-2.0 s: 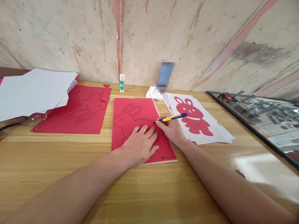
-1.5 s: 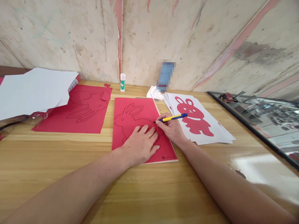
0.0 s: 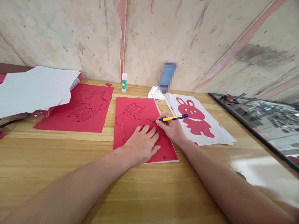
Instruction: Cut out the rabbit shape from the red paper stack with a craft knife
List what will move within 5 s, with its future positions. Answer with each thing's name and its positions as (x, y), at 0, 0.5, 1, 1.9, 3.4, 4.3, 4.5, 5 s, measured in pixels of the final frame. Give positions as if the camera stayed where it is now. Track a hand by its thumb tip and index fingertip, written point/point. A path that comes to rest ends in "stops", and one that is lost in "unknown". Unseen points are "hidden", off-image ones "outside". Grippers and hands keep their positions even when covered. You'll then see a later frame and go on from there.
yellow and blue craft knife: (172, 118) (172, 118) (172, 118) (178, 118) stops
right hand: (156, 121)/(158, 120) (155, 121)/(158, 121) (156, 120)/(158, 119) (165, 124)/(166, 125) stops

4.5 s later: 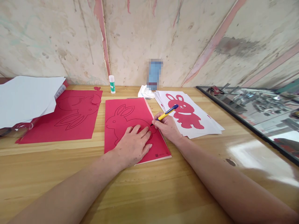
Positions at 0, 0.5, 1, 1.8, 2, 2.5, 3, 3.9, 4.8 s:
yellow and blue craft knife: (165, 115) (165, 115) (164, 115) (163, 116) (166, 115) (167, 112) (173, 116) (171, 122) (169, 123)
right hand: (154, 121)/(154, 122) (153, 121)/(154, 122) (152, 121)/(153, 121) (149, 121)/(152, 121) (150, 119)/(153, 118) (153, 115)/(156, 117) (159, 120)/(162, 121) (157, 127)/(159, 128) (156, 129)/(158, 131)

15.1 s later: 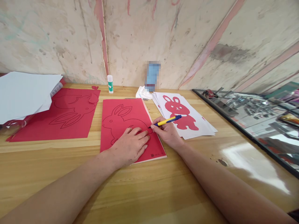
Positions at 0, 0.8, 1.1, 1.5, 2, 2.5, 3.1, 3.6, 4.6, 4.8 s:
left hand: (148, 145)/(150, 139) (147, 144)/(149, 140) (147, 144)/(149, 140) (147, 144)/(150, 140) (147, 144)/(149, 140) (147, 144)/(150, 140) (147, 144)/(150, 140) (147, 144)/(149, 139) (137, 156)/(139, 145) (124, 158)/(128, 147)
right hand: (151, 125)/(153, 126) (154, 127)/(156, 128) (153, 129)/(155, 130) (153, 129)/(154, 130) (153, 129)/(154, 131) (152, 129)/(154, 131) (153, 129)/(154, 131) (152, 129)/(154, 130) (156, 129)/(157, 127) (154, 130)/(155, 130)

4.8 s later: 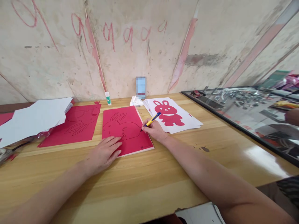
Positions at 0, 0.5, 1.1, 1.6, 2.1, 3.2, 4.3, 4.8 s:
left hand: (120, 151)/(123, 144) (117, 154)/(120, 144) (117, 155)/(121, 143) stops

